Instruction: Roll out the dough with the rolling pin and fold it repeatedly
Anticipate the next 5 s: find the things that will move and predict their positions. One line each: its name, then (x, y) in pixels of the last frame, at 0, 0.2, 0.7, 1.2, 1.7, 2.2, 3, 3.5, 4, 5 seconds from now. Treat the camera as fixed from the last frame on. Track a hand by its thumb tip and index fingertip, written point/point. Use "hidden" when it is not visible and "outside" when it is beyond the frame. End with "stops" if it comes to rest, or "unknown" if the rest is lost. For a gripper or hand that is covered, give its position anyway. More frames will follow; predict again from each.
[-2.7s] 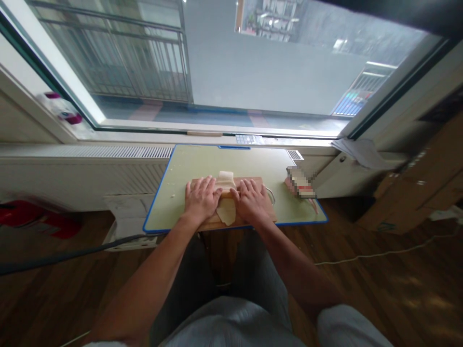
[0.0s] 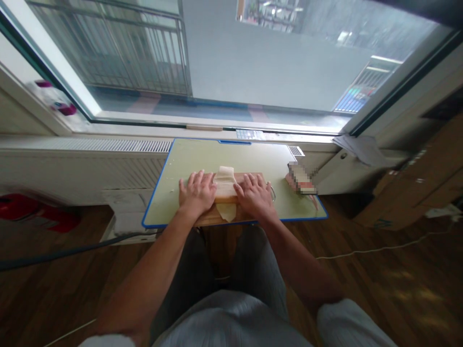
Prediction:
wooden rolling pin: (226, 200) (226, 203) (225, 202) (226, 203) (225, 197) (225, 193) (225, 195) (224, 190) (226, 198) (225, 186)
left hand: (215, 184)/(212, 174) (214, 189)/(213, 179) (215, 188)/(211, 178) (215, 192)/(212, 182) (215, 182)/(212, 174) (214, 174)/(210, 171) (216, 179)/(211, 172) (214, 170)/(209, 169) (216, 184)/(212, 177) (215, 164)/(211, 165)
right hand: (236, 185)/(245, 175) (238, 191)/(245, 181) (236, 188)/(242, 179) (236, 192)/(244, 182) (235, 182)/(241, 175) (233, 174)/(240, 168) (233, 179)/(242, 172) (231, 168)/(240, 166) (234, 185)/(243, 176) (230, 163)/(238, 163)

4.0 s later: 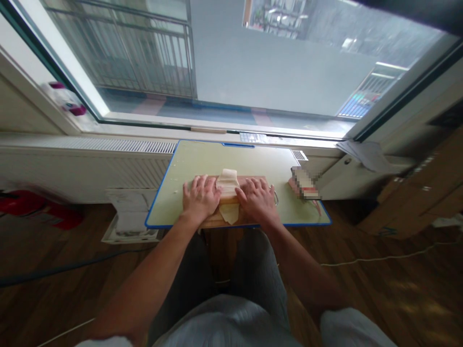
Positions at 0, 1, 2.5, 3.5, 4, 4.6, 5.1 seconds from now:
wooden rolling pin: (229, 200) (227, 188) (228, 188) (227, 206) (227, 191) (226, 185) (227, 198)
left hand: (220, 187)/(216, 179) (218, 167)/(214, 167) (218, 168)/(214, 168) (219, 205)/(215, 188) (219, 177)/(213, 171) (218, 166)/(215, 167) (219, 189)/(216, 178)
right hand: (237, 188)/(246, 179) (234, 166)/(241, 166) (233, 167)/(241, 166) (238, 212)/(247, 194) (234, 180)/(241, 172) (230, 166)/(240, 164) (236, 193)/(245, 182)

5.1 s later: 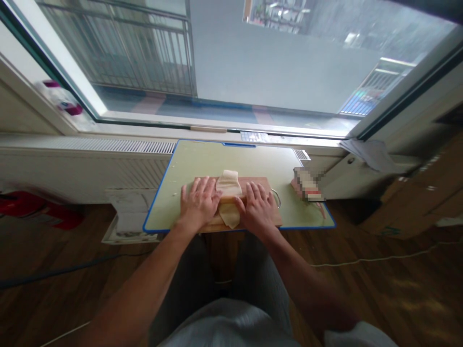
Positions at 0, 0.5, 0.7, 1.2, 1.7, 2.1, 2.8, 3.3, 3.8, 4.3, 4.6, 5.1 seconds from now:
wooden rolling pin: (228, 200) (228, 200) (228, 194) (228, 187) (227, 194) (228, 207) (228, 187) (228, 188) (228, 200) (228, 191) stops
left hand: (219, 192)/(216, 180) (218, 191)/(216, 181) (218, 181)/(215, 174) (219, 170)/(216, 167) (219, 181)/(217, 175) (217, 209)/(217, 191) (221, 172)/(218, 167) (222, 173)/(218, 168) (220, 197)/(215, 181) (221, 181)/(216, 172) (222, 168)/(216, 163) (223, 173)/(217, 166)
right hand: (237, 196)/(246, 184) (236, 198)/(248, 185) (235, 186)/(246, 178) (232, 171)/(244, 168) (235, 186)/(245, 178) (238, 217)/(247, 198) (236, 176)/(243, 170) (234, 176)/(244, 171) (237, 202)/(247, 187) (236, 182)/(244, 176) (233, 169)/(243, 167) (234, 175)/(245, 169)

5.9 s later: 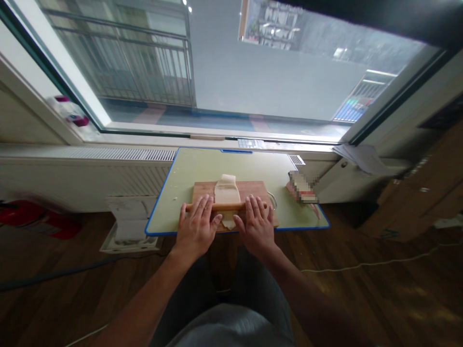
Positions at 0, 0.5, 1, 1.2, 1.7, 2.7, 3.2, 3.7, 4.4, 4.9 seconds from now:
wooden rolling pin: (226, 206) (226, 193) (225, 190) (225, 195) (227, 200) (227, 190) (227, 202) (235, 193) (256, 183) (256, 185)
left hand: (220, 214)/(214, 197) (218, 187)/(215, 179) (217, 181)/(214, 176) (219, 189)/(217, 182) (220, 196)/(218, 185) (222, 172)/(217, 169) (221, 199)/(216, 186) (215, 184)/(212, 178) (233, 179)/(223, 164) (233, 184)/(231, 175)
right hand: (237, 214)/(245, 198) (232, 183)/(239, 174) (230, 177)/(239, 170) (232, 187)/(239, 180) (236, 190)/(240, 182) (232, 171)/(240, 169) (234, 198)/(239, 189) (253, 205)/(253, 201) (266, 199)/(268, 198) (266, 199)/(267, 198)

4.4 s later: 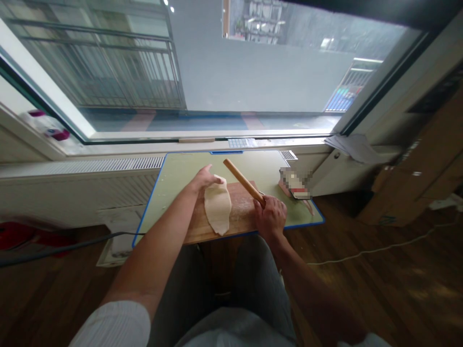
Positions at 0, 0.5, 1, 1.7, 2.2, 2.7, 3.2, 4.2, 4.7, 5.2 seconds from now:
wooden rolling pin: (247, 184) (247, 186) (246, 187) (248, 191) (252, 187) (255, 184) (251, 182) (210, 201) (212, 206) (210, 213)
sheet of dough: (218, 205) (217, 208) (218, 209) (221, 210) (236, 185) (200, 182) (213, 148) (208, 209) (209, 200) (210, 204)
left hand: (223, 182)/(213, 167) (223, 188)/(220, 178) (221, 188)/(224, 179) (235, 191)/(236, 180) (224, 159)/(213, 155) (197, 174)/(185, 175) (206, 122)/(200, 120) (189, 217)/(188, 216) (194, 198)/(199, 196) (199, 217)/(199, 208)
right hand: (257, 200)/(260, 198) (257, 200)/(259, 198) (256, 201)/(259, 199) (256, 201)/(260, 198) (263, 201)/(265, 198) (264, 200)/(269, 199) (258, 198)/(262, 197) (230, 210)/(232, 205) (227, 201)/(227, 193) (229, 207)/(232, 201)

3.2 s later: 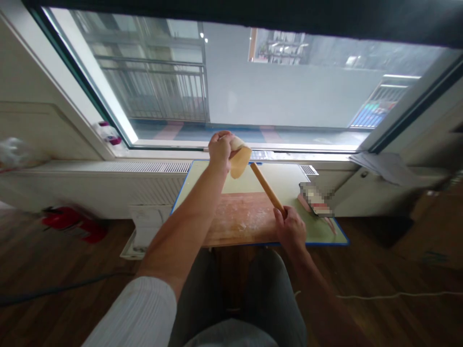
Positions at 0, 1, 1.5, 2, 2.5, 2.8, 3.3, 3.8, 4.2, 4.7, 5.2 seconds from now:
wooden rolling pin: (270, 193) (230, 207) (232, 211) (229, 218) (232, 227) (232, 224) (231, 214) (232, 211) (233, 219) (231, 211) (231, 217)
sheet of dough: (239, 158) (229, 213) stops
left hand: (235, 135)/(230, 133) (212, 218)/(211, 217) (216, 202)/(220, 200) (220, 220)/(219, 212) (219, 225)/(219, 225) (215, 216)/(218, 212) (217, 201)/(219, 195) (219, 196)/(218, 189) (217, 210)/(218, 205) (216, 199)/(219, 197) (217, 207)/(217, 201)
right hand: (277, 209)/(280, 209) (249, 218)/(251, 213) (246, 208)/(246, 201) (248, 214)/(250, 209) (249, 222)/(250, 228) (249, 219)/(247, 218) (248, 204)/(249, 196) (247, 200)/(249, 190) (247, 213)/(250, 205) (245, 201)/(248, 193) (245, 210)/(247, 207)

